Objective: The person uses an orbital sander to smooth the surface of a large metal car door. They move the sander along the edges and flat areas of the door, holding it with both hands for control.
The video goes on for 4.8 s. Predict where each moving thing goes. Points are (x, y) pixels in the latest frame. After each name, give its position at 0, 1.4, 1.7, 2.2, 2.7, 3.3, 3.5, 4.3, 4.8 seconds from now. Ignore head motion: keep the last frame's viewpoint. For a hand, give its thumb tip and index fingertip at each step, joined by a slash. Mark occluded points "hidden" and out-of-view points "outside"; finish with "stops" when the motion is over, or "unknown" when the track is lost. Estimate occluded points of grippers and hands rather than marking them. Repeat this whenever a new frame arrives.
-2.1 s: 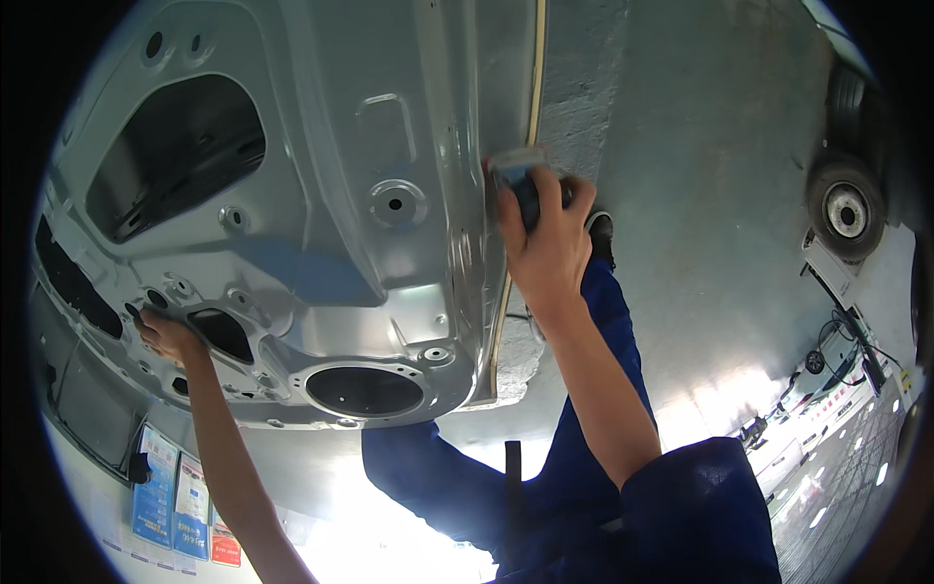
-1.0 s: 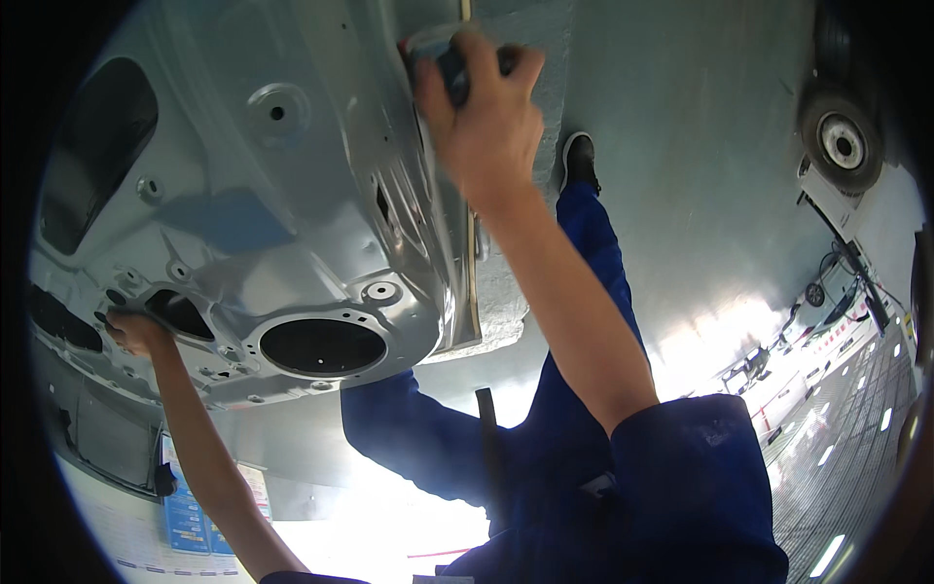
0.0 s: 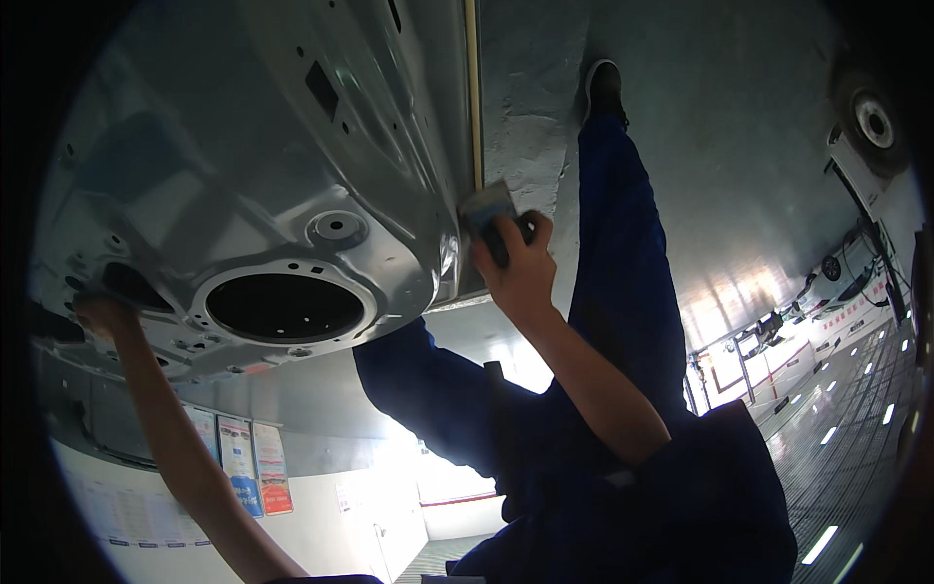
blue and black pneumatic orbital sander: (495, 223) (494, 168) (500, 182) (508, 172) (501, 163) (499, 160) (500, 80) (513, 121) (511, 149)
left hand: (75, 297)/(84, 305) (84, 276)/(75, 297) (84, 277)/(73, 296) (87, 278)/(73, 298) (89, 280)/(74, 299) (99, 278)/(75, 297) (102, 284)/(73, 300) (97, 273)/(75, 293) (92, 280)/(80, 299)
right hand: (472, 245)/(492, 214) (472, 179)/(505, 143) (479, 198)/(511, 168) (486, 184)/(517, 156) (470, 178)/(507, 150) (470, 167)/(508, 141) (470, 81)/(519, 53) (485, 123)/(527, 95) (493, 155)/(525, 128)

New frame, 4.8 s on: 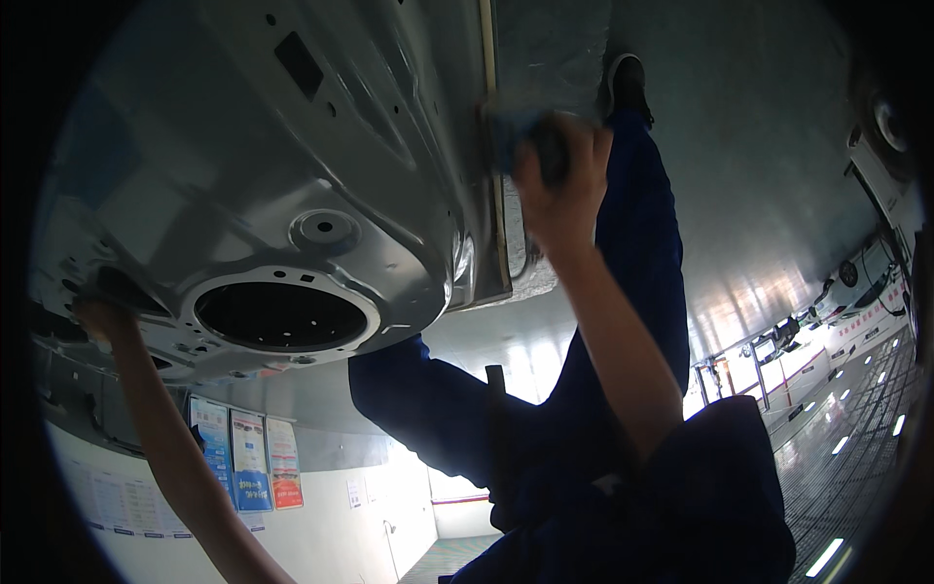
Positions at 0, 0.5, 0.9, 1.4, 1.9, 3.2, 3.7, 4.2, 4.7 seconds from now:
blue and black pneumatic orbital sander: (531, 143) (525, 181) (521, 207) (518, 201) (521, 229) hidden hidden hidden hidden
left hand: (96, 281)/(85, 300) (97, 290)/(77, 304) (96, 280)/(80, 299) (97, 274)/(81, 292) (98, 277)/(83, 293) (91, 291)/(86, 301) (85, 306)/(91, 310) (97, 311)/(99, 316) (96, 308)/(99, 313)

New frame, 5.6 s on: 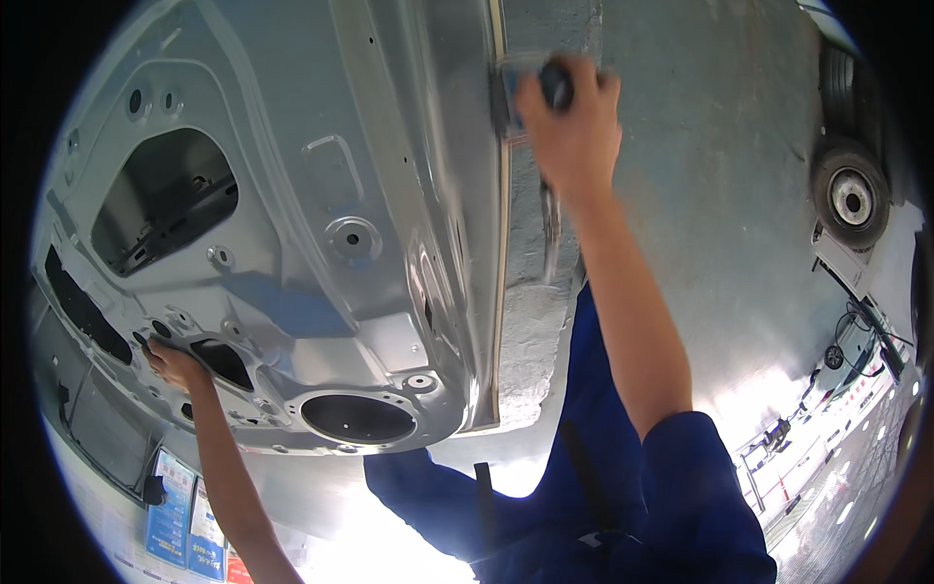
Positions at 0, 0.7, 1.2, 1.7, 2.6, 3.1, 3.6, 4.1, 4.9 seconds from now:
blue and black pneumatic orbital sander: (539, 91) (520, 150) (485, 176) (483, 164) (472, 122) (505, 146) (462, 60) (552, 75) (686, 355)
left hand: (149, 339)/(145, 342) (144, 240)/(140, 246) (162, 253)/(158, 252) (165, 257)/(159, 259) (177, 261)/(167, 264) (172, 256)/(161, 263) (189, 246)/(178, 257) (191, 240)/(175, 255) (666, 374)/(650, 356)
right hand: (519, 83)/(553, 65) (502, 176)/(534, 140) (480, 194)/(482, 157) (482, 159)/(475, 128) (476, 103)/(467, 94) (483, 160)/(520, 123) (429, 74)/(495, 51) (573, 60)/(585, 44) (717, 373)/(691, 312)

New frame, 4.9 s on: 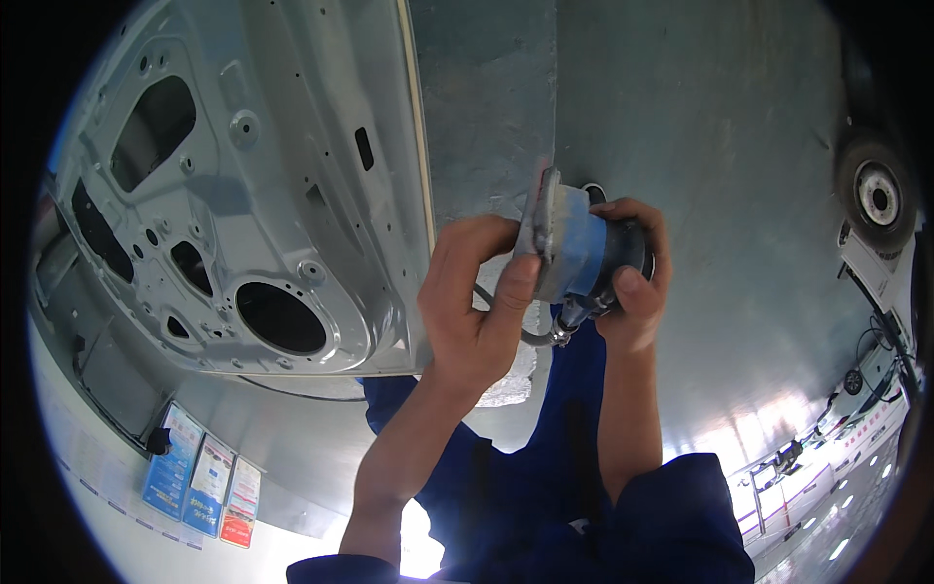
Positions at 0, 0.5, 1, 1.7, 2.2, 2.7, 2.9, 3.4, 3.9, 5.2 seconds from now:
blue and black pneumatic orbital sander: (587, 253) (591, 273) (645, 275) (555, 250) (531, 232) (434, 43) (386, 36) (373, 64) (379, 31) outside
red sandpaper sheet: (531, 219) (524, 242) (465, 212) (507, 209) (485, 192) (390, 50) (356, 31) hidden hidden hidden
left hand: (534, 258)/(517, 236) (465, 223)/(492, 227) (392, 220)/(410, 218) (486, 232)/(481, 231) (471, 223)/(468, 218) (157, 195)/(147, 208) (159, 194)/(149, 206) (168, 205)/(158, 215) (143, 198)/(131, 231) (141, 186)/(121, 217)
right hand: (623, 271)/(604, 207) (630, 297)/(613, 236) (690, 301)/(686, 245) (558, 273)/(590, 229) (518, 268)/(564, 209) (410, 42)/(470, 24) (358, 51)/(419, 24) (348, 69)/(403, 47) (361, 33)/(399, 17) outside

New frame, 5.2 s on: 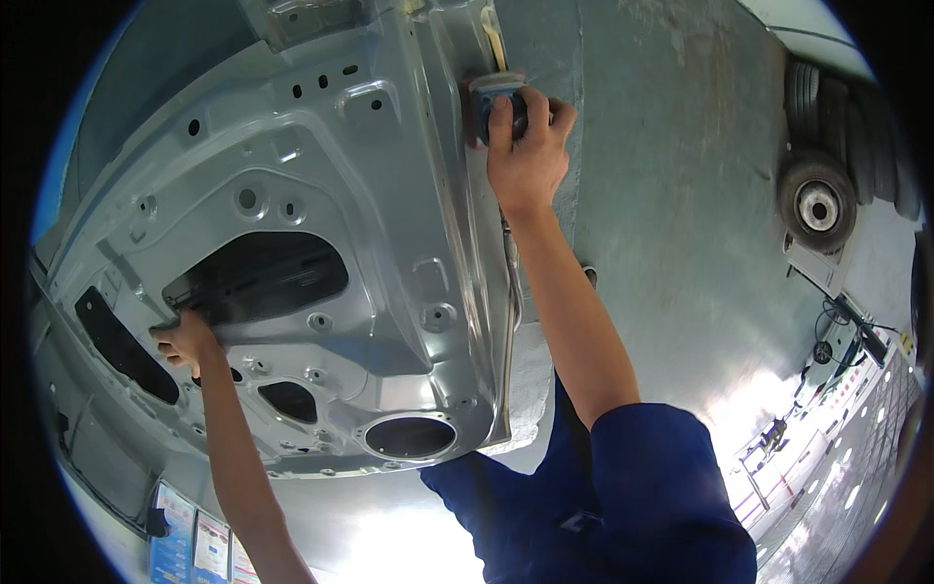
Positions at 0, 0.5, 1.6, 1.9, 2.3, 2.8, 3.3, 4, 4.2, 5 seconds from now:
blue and black pneumatic orbital sander: (502, 111) (494, 72) (503, 90) (497, 65) (534, 77) (528, 84) (545, 86) (522, 42) (525, 40) (523, 62)
red sandpaper sheet: hidden hidden hidden hidden (498, 75) (500, 71) (502, 67) (477, 25) hidden hidden
right hand: (493, 108)/(516, 93) (466, 83)/(501, 64) (479, 101)/(508, 76) (472, 79)/(503, 55) (522, 64)/(548, 53) (504, 87)/(537, 74) (522, 91)/(554, 71) (491, 51)/(532, 32) (480, 46)/(530, 27) (481, 65)/(523, 51)

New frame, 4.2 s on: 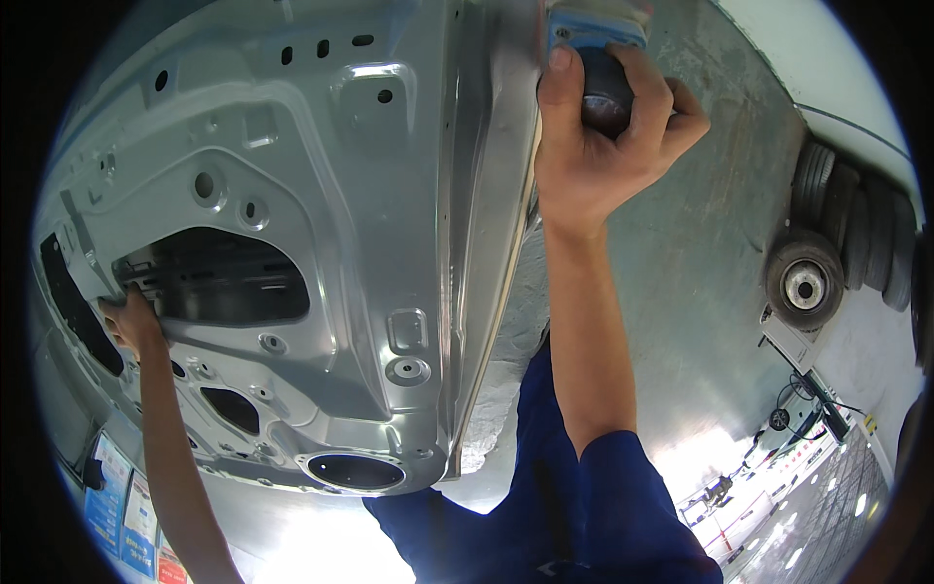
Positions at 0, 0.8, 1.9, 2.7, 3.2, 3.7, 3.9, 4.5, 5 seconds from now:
blue and black pneumatic orbital sander: (598, 66) (581, 90) (600, 116) (610, 116) (556, 121) (559, 123) (555, 108) (573, 143) (569, 122)
red sandpaper sheet: hidden hidden (561, 86) (564, 96) (503, 110) (507, 119) (504, 102) (533, 139) hidden
right hand: (539, 56)/(609, 51) (530, 80)/(586, 78) (571, 108)/(612, 106) (607, 108)/(632, 104) (549, 119)/(572, 105) (561, 112)/(578, 103) (559, 100)/(579, 91) (563, 129)/(591, 129) (545, 117)/(578, 116)

